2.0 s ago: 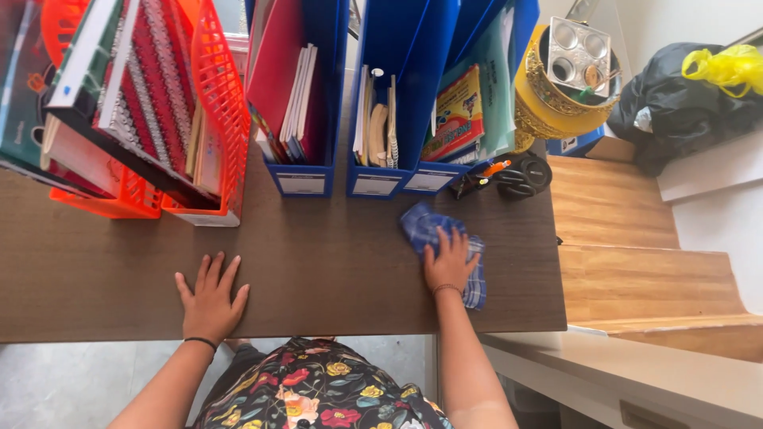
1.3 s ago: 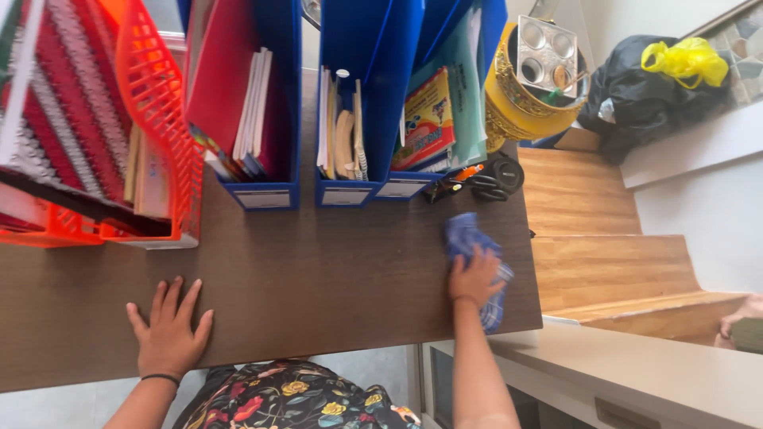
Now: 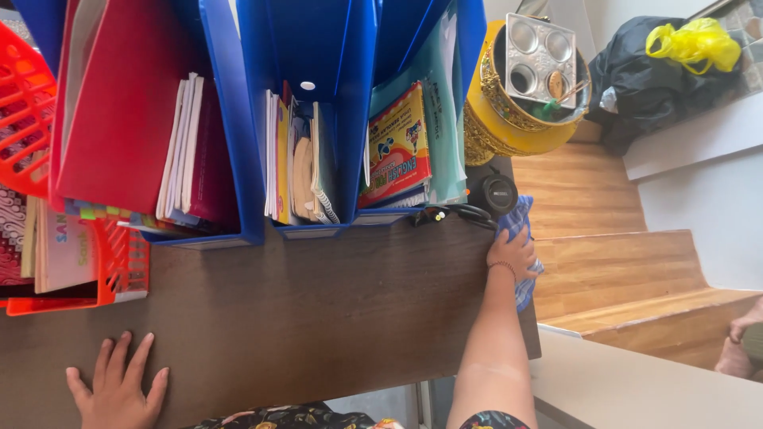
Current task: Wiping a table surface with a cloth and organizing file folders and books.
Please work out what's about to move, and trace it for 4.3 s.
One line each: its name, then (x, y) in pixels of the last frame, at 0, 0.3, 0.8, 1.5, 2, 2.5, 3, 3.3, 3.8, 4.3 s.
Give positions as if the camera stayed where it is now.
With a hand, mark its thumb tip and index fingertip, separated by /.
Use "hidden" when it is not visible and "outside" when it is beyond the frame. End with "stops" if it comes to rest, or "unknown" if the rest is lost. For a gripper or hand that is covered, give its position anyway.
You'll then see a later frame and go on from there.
blue plaid cloth: (517, 248) (518, 242) (526, 278) (510, 320) (516, 327) (498, 332) (468, 340) (495, 330) (513, 293) (426, 286)
right hand: (508, 230)/(526, 228) (508, 228)/(525, 223) (518, 270)/(535, 268) (493, 328)/(518, 327) (498, 336)/(526, 343) (481, 344)/(507, 346) (451, 355)/(476, 358) (481, 345)/(503, 343) (495, 282)/(515, 276) (403, 287)/(421, 265)

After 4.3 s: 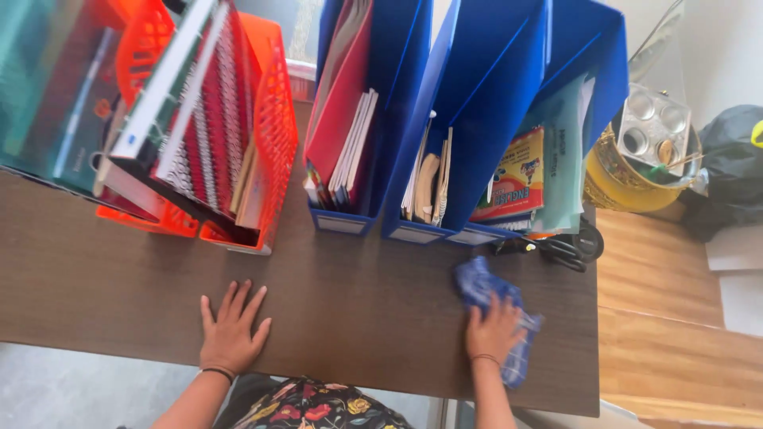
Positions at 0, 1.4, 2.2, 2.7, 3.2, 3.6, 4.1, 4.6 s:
blue plaid cloth: (496, 312) (239, 329) (134, 158) (143, 96) (118, 105) (72, 160) (123, 285) (347, 318)
left hand: (268, 322)/(263, 289) (236, 344)/(235, 299) (133, 148)/(122, 122) (132, 80)/(117, 57) (103, 93)/(72, 69) (61, 149)/(23, 127) (133, 280)/(93, 259) (346, 326)/(358, 305)
right hand: (474, 308)/(494, 292) (245, 329)/(230, 307) (294, 327)/(301, 295) unknown

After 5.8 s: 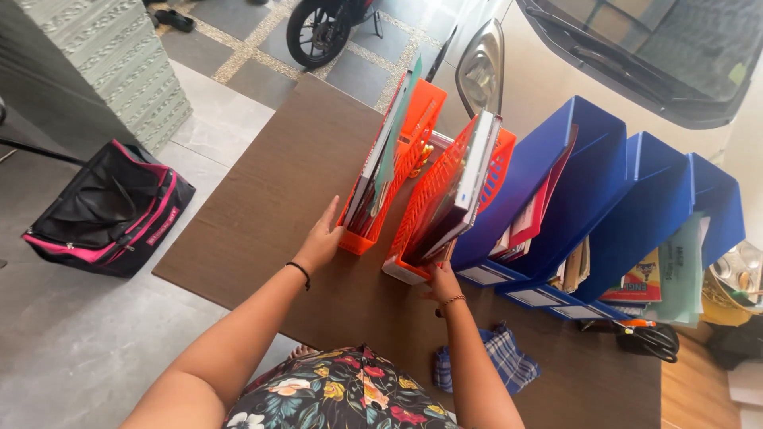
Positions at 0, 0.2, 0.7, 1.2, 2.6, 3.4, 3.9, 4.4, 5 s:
blue plaid cloth: (489, 362) (489, 362) (489, 362) (489, 362) (489, 362) (483, 359) (482, 287) (468, 301) (452, 315)
blue file holder with red folder and books: (536, 197) (536, 197) (536, 197) (536, 197) (517, 200) (499, 212) stops
left hand: (344, 228)/(339, 196) (348, 222)/(347, 194) (341, 225)/(347, 193) (340, 228)/(347, 198) (343, 226)/(354, 207) (334, 247)/(331, 224) (388, 313)/(396, 296) (391, 314)/(398, 302) (395, 313)/(403, 299)
right hand: (426, 263)/(439, 246) (423, 264)/(434, 251) (418, 264)/(424, 253) (425, 264)/(428, 259) (444, 270)/(459, 277) (456, 358)/(487, 347) (500, 306)/(507, 299) (508, 218)/(513, 210) (462, 338)/(467, 325)

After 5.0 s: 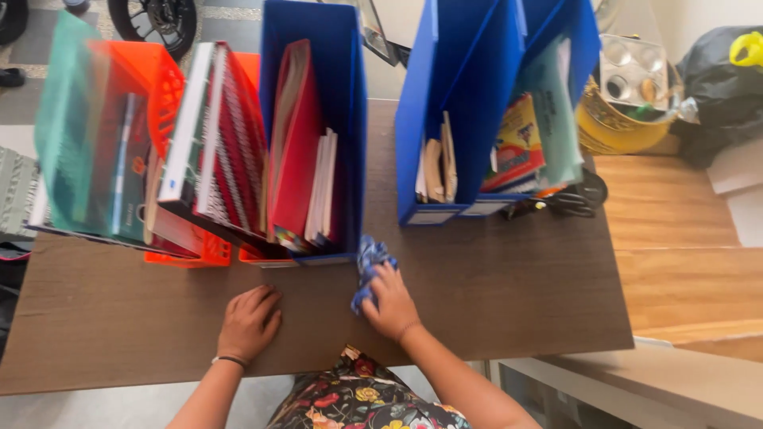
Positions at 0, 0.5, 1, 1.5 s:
blue plaid cloth: (373, 269) (496, 269) (622, 285) (627, 304)
left hand: (278, 311)/(280, 294) (317, 328)/(312, 305) (332, 331)/(327, 307) (330, 331)/(325, 308)
right hand: (365, 300)/(369, 282) (472, 296)/(480, 283) (599, 290)/(620, 284) (602, 307)/(628, 300)

